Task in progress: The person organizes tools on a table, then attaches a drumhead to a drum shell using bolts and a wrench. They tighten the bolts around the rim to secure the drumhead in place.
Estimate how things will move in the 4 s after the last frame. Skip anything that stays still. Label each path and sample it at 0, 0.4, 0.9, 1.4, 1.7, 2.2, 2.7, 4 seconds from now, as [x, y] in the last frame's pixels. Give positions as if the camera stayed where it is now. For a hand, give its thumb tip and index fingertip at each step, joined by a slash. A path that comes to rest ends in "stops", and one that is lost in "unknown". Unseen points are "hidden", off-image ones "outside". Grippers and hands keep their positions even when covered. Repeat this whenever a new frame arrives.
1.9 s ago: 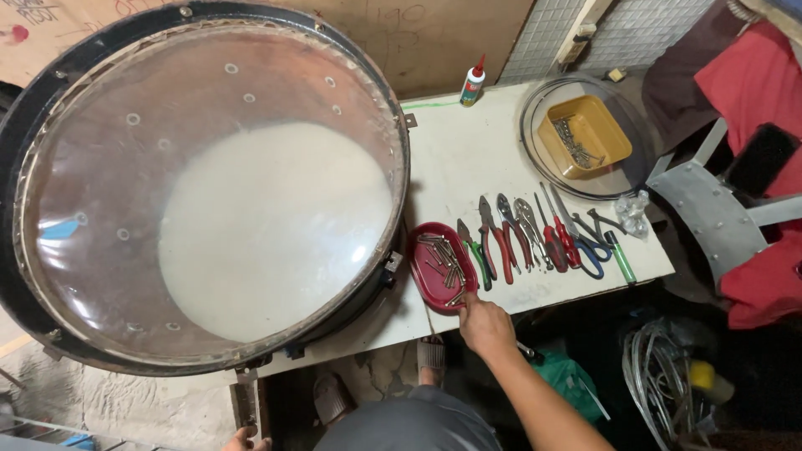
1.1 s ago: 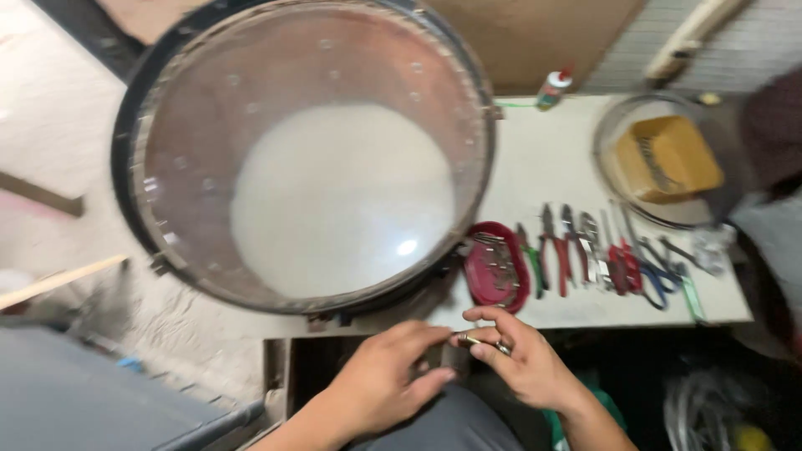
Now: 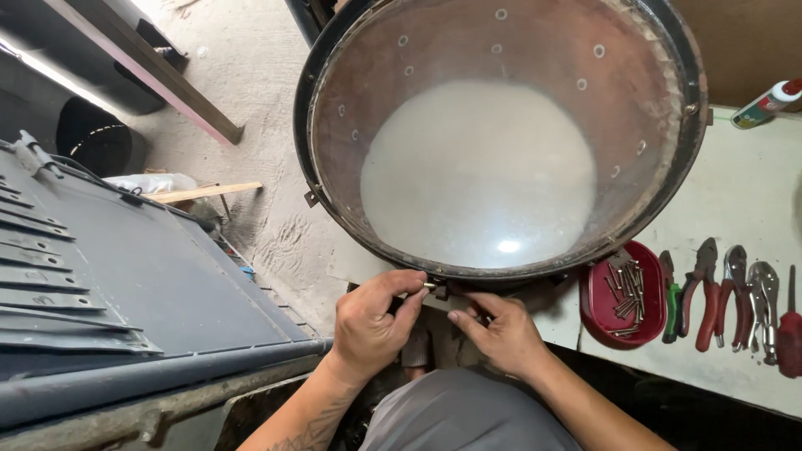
silver bolt: [427, 286] [438, 285] [449, 289] [451, 292] [452, 290] [448, 286] [431, 285] [436, 287]
left hand: [420, 288]/[420, 285] [429, 292]/[434, 289] [440, 292]/[446, 288] [442, 289]/[446, 285] [440, 288]/[446, 287] [440, 288]/[443, 288] [418, 300]/[419, 291] [432, 294]/[427, 287]
right hand: [453, 314]/[455, 296] [447, 316]/[448, 302] [446, 290]/[444, 281] [442, 293]/[441, 286] [442, 294]/[442, 281] [443, 294]/[441, 284] [446, 294]/[447, 289] [498, 324]/[505, 310]

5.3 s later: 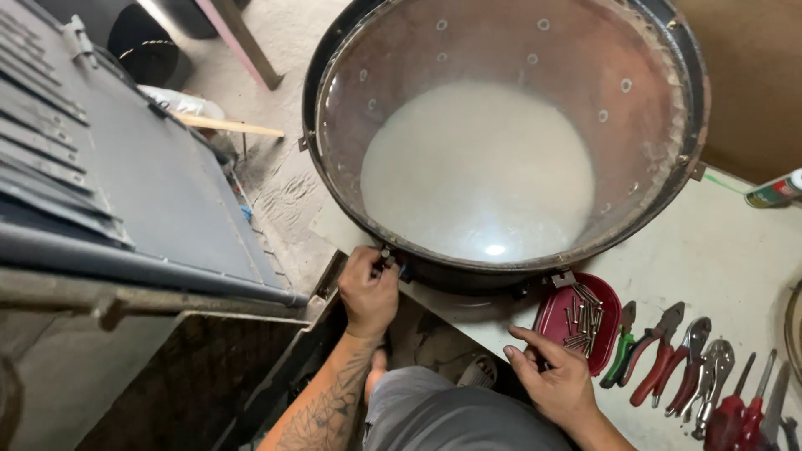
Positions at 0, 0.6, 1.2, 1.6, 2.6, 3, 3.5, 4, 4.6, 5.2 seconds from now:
right hand: [509, 353]/[511, 329] [478, 347]/[475, 330] [469, 345]/[466, 328] [470, 346]/[468, 330] [471, 349]/[468, 334] [468, 351]/[466, 334] [469, 351]/[467, 334] [468, 353]/[465, 336] [473, 355]/[471, 340] [480, 356]/[477, 341]

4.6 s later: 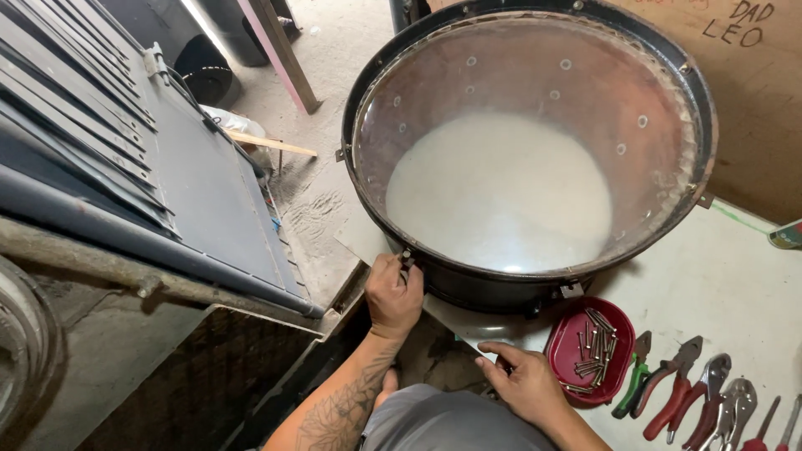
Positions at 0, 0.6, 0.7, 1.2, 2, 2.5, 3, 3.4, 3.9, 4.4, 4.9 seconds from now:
silver bolt: [406, 256] [408, 254] [407, 254] [408, 255] [407, 254] [407, 256] [406, 258] [360, 243] [328, 214] hidden hidden
left hand: [409, 266]/[409, 268] [411, 264]/[405, 255] [411, 265]/[404, 260] [409, 266]/[401, 260] [405, 255]/[400, 254] [411, 259]/[402, 252] [409, 259]/[404, 258] [372, 240]/[374, 240] [328, 204]/[333, 192] [345, 211]/[349, 207] [347, 212]/[348, 211]
right hand: [480, 362]/[479, 349] [487, 364]/[485, 351] [487, 365]/[486, 352] [488, 362]/[487, 350] [482, 350]/[482, 337] [479, 347]/[479, 335] [482, 348]/[480, 335] [497, 348]/[493, 334] [477, 304]/[507, 271] [481, 283]/[495, 265] [472, 282]/[490, 265]

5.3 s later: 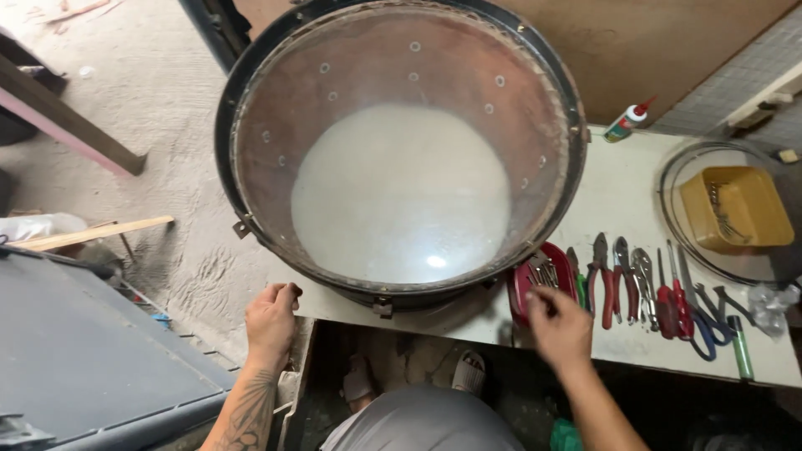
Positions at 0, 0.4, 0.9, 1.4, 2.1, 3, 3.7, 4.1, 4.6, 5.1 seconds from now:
black drum with clear drumhead: [401, 150] [396, 146] [396, 150] [386, 147] [392, 143] [411, 148] [411, 151] stops
silver bolt: hidden hidden hidden hidden hidden [350, 310] [378, 309] [390, 304] stops
left hand: [290, 288]/[301, 295] [301, 278]/[296, 263] [292, 266]/[296, 272] [225, 231]/[238, 229] [216, 220]/[231, 236] [349, 313]/[355, 295] [375, 311]/[374, 304] [387, 306]/[390, 302] stops
right hand: [532, 297]/[534, 288] [567, 202]/[568, 196] [548, 175]/[551, 163] [523, 239]/[525, 219] [520, 274]/[527, 272] [452, 285]/[457, 265] [448, 285]/[452, 268] [441, 319]/[442, 312] [391, 311]/[400, 307] [384, 306]/[394, 319]

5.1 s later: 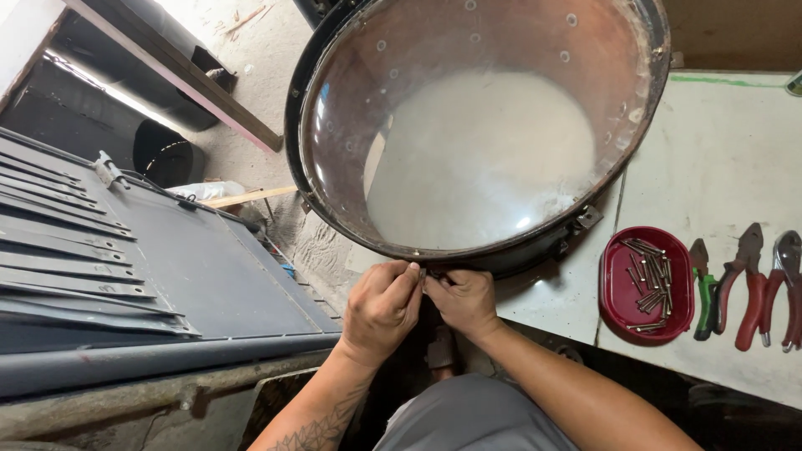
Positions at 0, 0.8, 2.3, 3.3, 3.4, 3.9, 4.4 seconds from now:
left hand: [417, 269]/[418, 269] [421, 267]/[407, 271] [423, 270]/[405, 274] [417, 268]/[408, 268] [414, 272]/[408, 267] [397, 293]/[398, 289] [436, 317]/[447, 316]

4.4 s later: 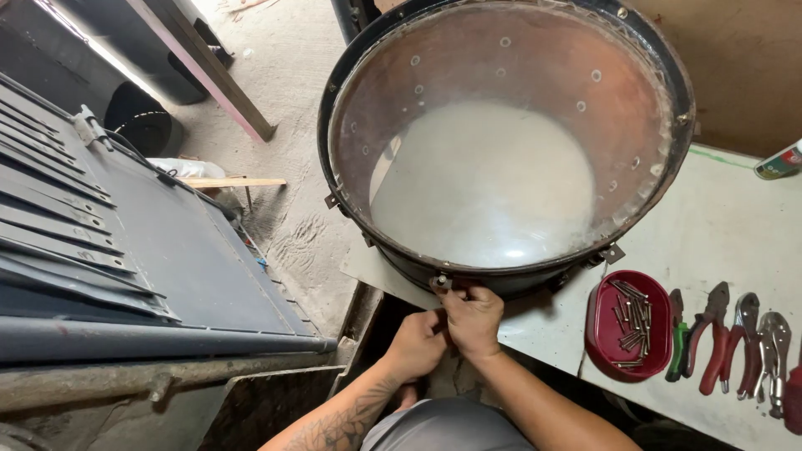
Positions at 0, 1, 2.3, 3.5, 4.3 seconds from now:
small silver wrench: hidden [313, 211] [327, 215] [347, 265] [400, 304]
left hand: [447, 331]/[457, 332] [345, 214]/[336, 231] [354, 215]/[347, 246] [366, 279]/[360, 280] [393, 313]/[399, 306]
right hand: [438, 282]/[463, 312] [439, 285]/[443, 288] [438, 287]/[439, 291] [431, 283]/[435, 289] [439, 293]/[442, 293]

